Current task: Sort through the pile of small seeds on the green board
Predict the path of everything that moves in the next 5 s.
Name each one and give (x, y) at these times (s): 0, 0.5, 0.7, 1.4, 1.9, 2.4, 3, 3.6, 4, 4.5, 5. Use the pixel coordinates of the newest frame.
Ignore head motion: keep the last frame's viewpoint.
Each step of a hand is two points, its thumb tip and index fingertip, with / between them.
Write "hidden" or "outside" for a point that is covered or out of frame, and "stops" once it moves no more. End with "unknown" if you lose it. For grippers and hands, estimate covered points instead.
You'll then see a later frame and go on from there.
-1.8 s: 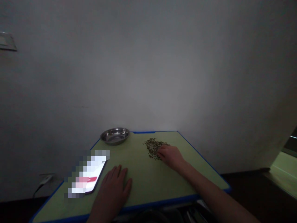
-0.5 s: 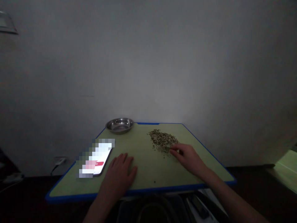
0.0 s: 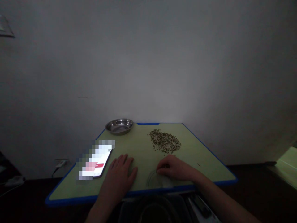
clear plastic protractor: (158, 180) (177, 149) (176, 150) (174, 149) (176, 151) (180, 154) (179, 157) (167, 158) (162, 170) (160, 178) (170, 159)
right hand: (159, 172)/(156, 175) (176, 146)/(177, 151) (176, 148)/(177, 152) (175, 147)/(176, 152) (175, 147)/(177, 153) (179, 149)/(181, 153) (180, 150)/(180, 154) (168, 152)/(167, 155) (163, 162)/(162, 165) (160, 171)/(160, 175) (173, 155)/(174, 160)

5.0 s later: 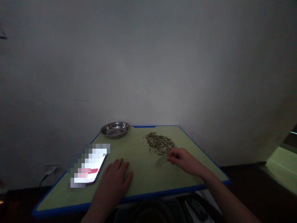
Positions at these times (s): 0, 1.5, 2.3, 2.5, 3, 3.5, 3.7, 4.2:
clear plastic protractor: (165, 163) (161, 184) (160, 152) (157, 149) (147, 150) (148, 157) (150, 158) (157, 157)
left hand: (129, 173)/(128, 164) (129, 173)/(128, 165) (129, 173)/(128, 165) (128, 174)/(128, 165) (128, 174)/(128, 165) (128, 174)/(127, 165) (126, 174)/(127, 165) (122, 176)/(127, 164)
right hand: (168, 158)/(169, 163) (163, 175)/(164, 180) (161, 149)/(162, 153) (159, 146)/(159, 149) (148, 145)/(148, 147) (149, 153)/(149, 155) (151, 151)/(150, 154) (159, 151)/(159, 156)

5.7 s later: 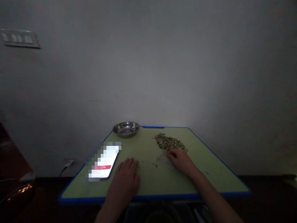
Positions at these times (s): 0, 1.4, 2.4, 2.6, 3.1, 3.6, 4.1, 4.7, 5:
clear plastic protractor: (165, 161) (154, 161) (140, 161) (139, 166) (148, 172) (154, 173) (155, 174) (158, 186) (159, 186)
left hand: (134, 174)/(137, 162) (133, 175)/(137, 162) (129, 166)/(129, 154) (130, 164)/(129, 154) (137, 173)/(137, 166) unknown
right hand: (168, 154)/(168, 158) (156, 153)/(157, 156) (134, 156)/(137, 155) (137, 161)/(137, 160) (147, 166)/(147, 165) (151, 166)/(154, 167) (154, 167)/(157, 168) (157, 179)/(159, 179) (158, 178)/(159, 180)

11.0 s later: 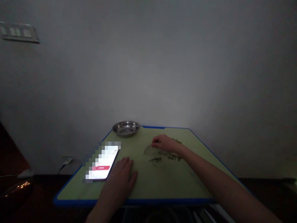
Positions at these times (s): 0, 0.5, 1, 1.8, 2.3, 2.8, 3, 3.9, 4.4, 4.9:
clear plastic protractor: (152, 151) (157, 150) (156, 145) (163, 164) (184, 163) (182, 172) (177, 172) (171, 179) (171, 189) (170, 183)
right hand: (152, 146)/(152, 148) (158, 145)/(158, 147) (159, 143)/(157, 144) (164, 163)/(164, 165) (183, 158)/(181, 160) (181, 163)/(180, 167) (175, 164)/(174, 167) (170, 169)/(168, 172) (170, 179)/(169, 183) (170, 171)/(170, 176)

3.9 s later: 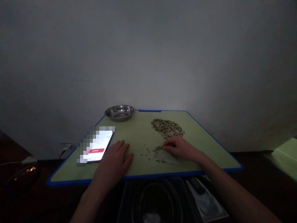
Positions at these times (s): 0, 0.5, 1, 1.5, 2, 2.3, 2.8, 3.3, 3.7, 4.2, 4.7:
clear plastic protractor: (165, 157) (165, 165) (164, 160) (151, 150) (146, 162) (152, 166) (153, 160) (147, 165) (156, 171) (165, 145) (157, 147)
right hand: (165, 148)/(163, 150) (164, 156)/(163, 160) (165, 150)/(165, 154) (153, 143)/(152, 145) (144, 154)/(142, 155) (149, 158)/(148, 160) (152, 153)/(151, 155) (144, 157)/(143, 159) (152, 162)/(152, 165) (169, 140)/(168, 142) (160, 142)/(159, 144)

